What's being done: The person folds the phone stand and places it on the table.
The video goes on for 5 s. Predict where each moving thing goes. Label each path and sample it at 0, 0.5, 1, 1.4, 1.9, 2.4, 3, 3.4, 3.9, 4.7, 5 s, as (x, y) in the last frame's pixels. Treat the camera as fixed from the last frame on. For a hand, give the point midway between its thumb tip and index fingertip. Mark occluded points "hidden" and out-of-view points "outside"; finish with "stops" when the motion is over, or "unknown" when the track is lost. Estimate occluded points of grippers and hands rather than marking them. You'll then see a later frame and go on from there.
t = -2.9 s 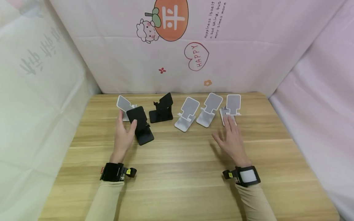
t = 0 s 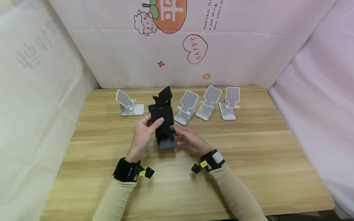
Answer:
right hand: (175, 129) (174, 133) (174, 134) (174, 135) stops

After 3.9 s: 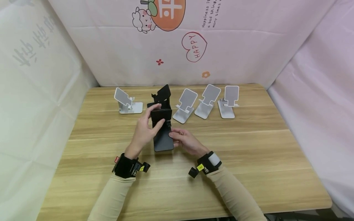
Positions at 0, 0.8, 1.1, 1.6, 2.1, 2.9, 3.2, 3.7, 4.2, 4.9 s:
black phone stand: (163, 131) (163, 133) (162, 133) (165, 131) (168, 128) stops
left hand: (165, 112) (165, 115) (164, 116) (167, 120) (169, 127) (171, 132) (171, 134) (172, 132) (161, 119) (164, 124)
right hand: (171, 134) (171, 136) (171, 135) (173, 130) (175, 127) (176, 125) stops

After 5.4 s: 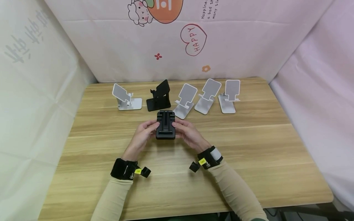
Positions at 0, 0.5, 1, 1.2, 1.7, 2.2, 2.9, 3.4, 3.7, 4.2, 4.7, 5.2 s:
black phone stand: (165, 125) (165, 126) (158, 128) (150, 129) (142, 132) (142, 134) stops
left hand: (162, 122) (162, 123) (154, 125) (147, 126) (138, 130) (139, 131) (139, 134) (137, 129) (130, 114) (113, 91) (112, 89) (123, 93)
right hand: (175, 122) (175, 123) (175, 123) (177, 123) (179, 123) (181, 124) stops

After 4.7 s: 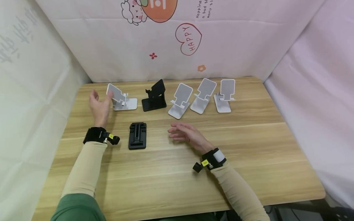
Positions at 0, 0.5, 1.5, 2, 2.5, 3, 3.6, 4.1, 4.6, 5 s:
white phone stand: (121, 98) (121, 99) (116, 94) (124, 89) (141, 98) (154, 114) (163, 126) (165, 129) stops
left hand: (106, 90) (118, 93) (113, 90) (119, 84) (137, 91) (152, 105) (164, 116) (167, 119) stops

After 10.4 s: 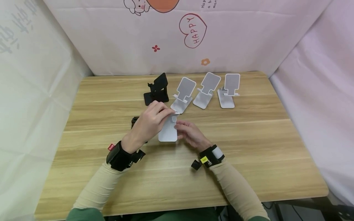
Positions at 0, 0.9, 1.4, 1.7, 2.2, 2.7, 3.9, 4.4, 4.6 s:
left hand: (175, 113) (178, 125) (178, 128) (177, 130) (178, 132) (172, 122) (170, 120) stops
right hand: (176, 125) (180, 121) stops

